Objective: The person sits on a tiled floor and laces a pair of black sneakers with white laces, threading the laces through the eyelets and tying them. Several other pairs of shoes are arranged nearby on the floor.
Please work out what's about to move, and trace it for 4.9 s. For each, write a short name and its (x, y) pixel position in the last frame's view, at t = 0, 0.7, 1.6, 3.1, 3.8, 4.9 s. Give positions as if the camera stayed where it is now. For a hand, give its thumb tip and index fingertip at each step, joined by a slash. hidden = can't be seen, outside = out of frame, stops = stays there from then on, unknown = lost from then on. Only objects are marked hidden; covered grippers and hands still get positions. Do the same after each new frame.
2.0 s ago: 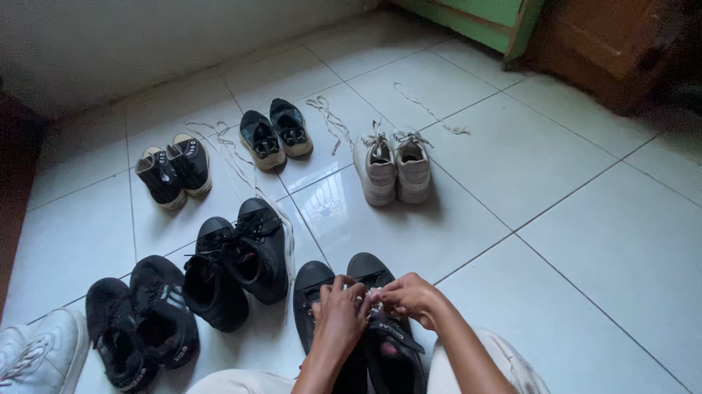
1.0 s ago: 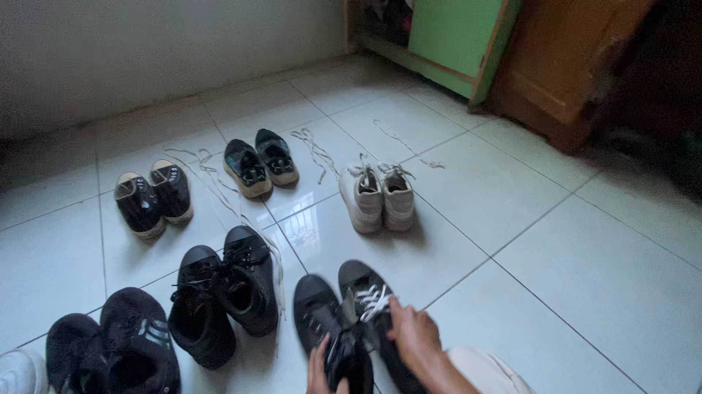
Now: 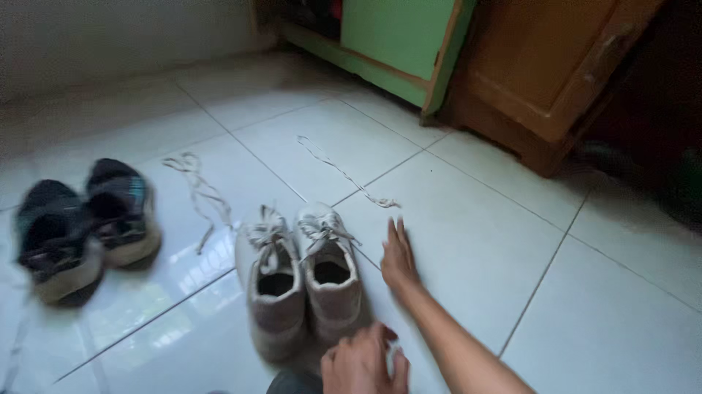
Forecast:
white shoelace: (347, 176) (397, 337) (360, 378) (323, 366) (333, 344) (333, 350)
left hand: (397, 362)/(386, 336) (352, 374)/(344, 362) (312, 382)/(311, 372) (323, 366)/(324, 357) (274, 342)/(286, 339) (293, 346)/(307, 343)
right hand: (385, 240)/(391, 216) (422, 386)/(423, 380) (375, 350)/(373, 338) (334, 360)/(337, 354) (382, 307)/(380, 300) (381, 314)/(376, 297)

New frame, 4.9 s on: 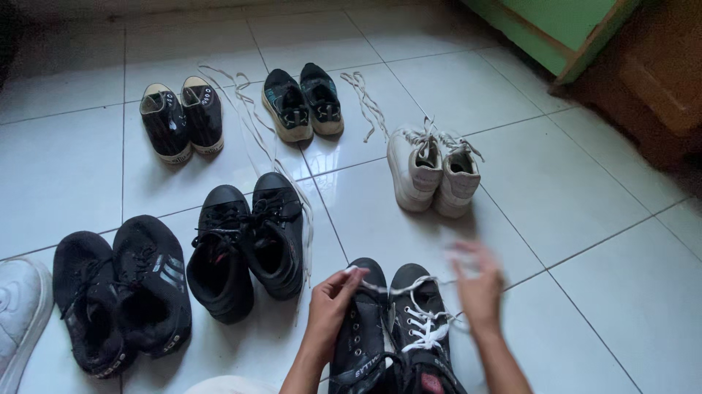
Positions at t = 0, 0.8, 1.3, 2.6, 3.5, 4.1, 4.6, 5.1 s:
black high-top sneaker, left foot: (361, 339) (361, 339) (370, 335) (367, 347) (363, 357) stops
white shoelace: (404, 288) (424, 285) (453, 291) (450, 300) (447, 307) stops
left hand: (357, 274)/(369, 275) (378, 305)/(369, 299) (376, 304)/(369, 301) (365, 296)/(361, 291) (344, 308)/(344, 302) (337, 305)/(344, 303) (343, 306)/(343, 300) (342, 298)/(338, 300)
right hand: (455, 261)/(451, 243) (401, 289)/(400, 282) (383, 304)/(385, 302) (379, 298)/(385, 283) (352, 301)/(354, 296) (351, 300)/(355, 298) (355, 303)/(358, 297) (355, 304)/(357, 298)

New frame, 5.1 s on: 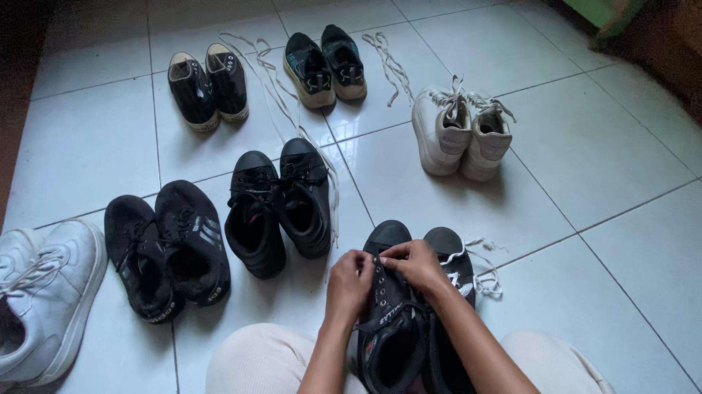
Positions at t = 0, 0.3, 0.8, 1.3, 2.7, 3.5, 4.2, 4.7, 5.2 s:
white shoelace: (472, 264) (473, 264) (474, 257) (409, 278) (437, 358) (464, 378) (444, 342) (401, 278) (376, 276)
left hand: (370, 255)/(366, 258) (371, 259)/(371, 259) (359, 243)/(364, 244) (336, 178)/(353, 180) (530, 6)/outside (617, 148)/(607, 109) (529, 81)/(535, 52) (385, 262)/(371, 263) (373, 279)/(375, 281)
right hand: (383, 262)/(384, 257) (384, 262)/(385, 257) (386, 263)/(395, 231) (442, 229)/(458, 252) (661, 63)/(669, 33) (656, 111)/(669, 45) (575, 138)/(564, 104) (434, 221)/(431, 221) (387, 277)/(388, 274)

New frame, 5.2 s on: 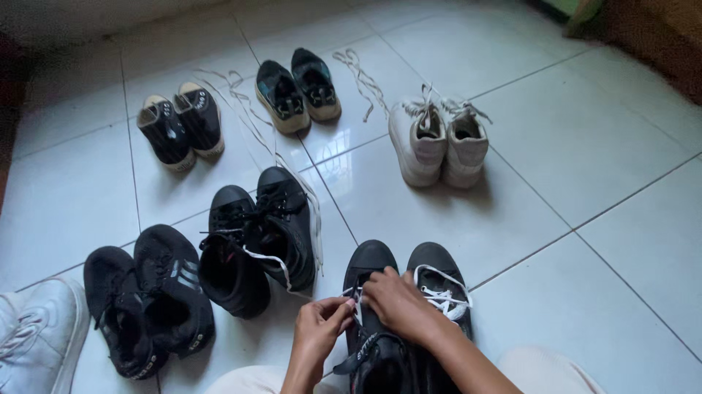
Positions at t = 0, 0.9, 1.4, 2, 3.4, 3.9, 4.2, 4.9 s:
left hand: (352, 302)/(356, 302) (354, 302)/(359, 301) (364, 303)/(356, 297) (359, 303)/(356, 296) (358, 304)/(356, 296) (350, 302)/(350, 298) (356, 302)/(350, 304) (235, 299)/(245, 311)
right hand: (366, 298)/(368, 294) (363, 293)/(370, 292) (368, 295)/(371, 291) (365, 303)/(367, 290) (377, 296)/(394, 271) (375, 299)/(383, 289) (373, 297)/(382, 289) (412, 306)/(460, 263)

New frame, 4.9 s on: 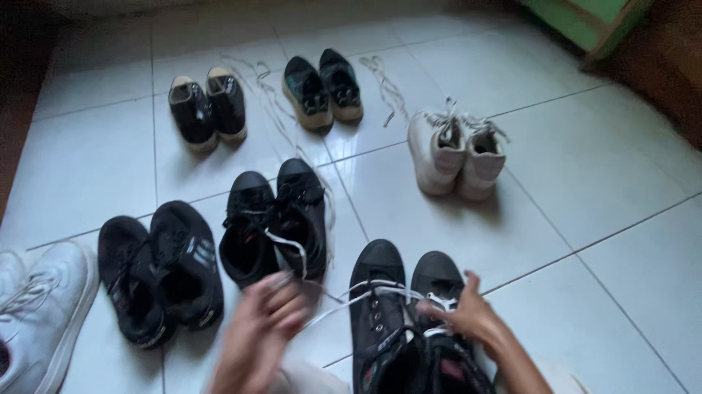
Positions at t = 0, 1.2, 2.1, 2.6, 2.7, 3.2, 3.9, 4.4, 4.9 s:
black high-top sneaker, left foot: (383, 323) (383, 323) (380, 305) (382, 309) (385, 310) (388, 320) stops
black high-top sneaker with white laces and tag, right foot: (448, 328) (514, 280) stops
white shoelace: (373, 290) (377, 289) (390, 329) (405, 338) (395, 316) (401, 296) stops
left hand: (264, 279)/(272, 291) (310, 247)/(329, 255) (322, 174)/(326, 153) (385, 221)/(374, 193) (401, 241)/(390, 229) (404, 291)/(399, 288) (404, 299)/(396, 298) (407, 297)/(400, 297) (408, 299)/(403, 294)
right hand: (423, 307)/(471, 271) (407, 256)/(410, 242) (398, 303)/(404, 291) (399, 304)/(404, 298) (399, 304)/(404, 300) (411, 303)/(409, 297) (410, 300)/(405, 298) (411, 301)/(406, 297) (410, 294)/(404, 303)

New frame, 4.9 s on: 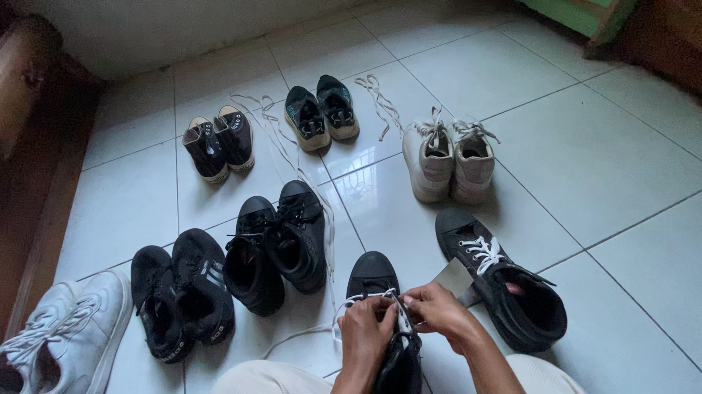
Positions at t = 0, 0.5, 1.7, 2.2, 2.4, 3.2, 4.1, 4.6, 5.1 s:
white shoelace: (391, 299) (389, 299) (382, 304) (366, 306) (365, 308) (367, 308) (369, 305) (367, 308) (372, 313)
left hand: (395, 305)/(391, 301) (390, 302)/(386, 303) (360, 316)/(360, 314) (357, 317)/(363, 314) (356, 317)/(364, 314) (357, 320)/(363, 314) (358, 320)/(359, 316) (324, 314)/(333, 311) (316, 375)/(314, 369)
right hand: (401, 300)/(397, 309) (402, 300)/(396, 304) (453, 276)/(446, 276) (372, 312)/(373, 304) (370, 315)/(370, 307) (365, 315)/(369, 310) (371, 314)/(383, 297) (379, 315)/(387, 292) (399, 326)/(401, 299)

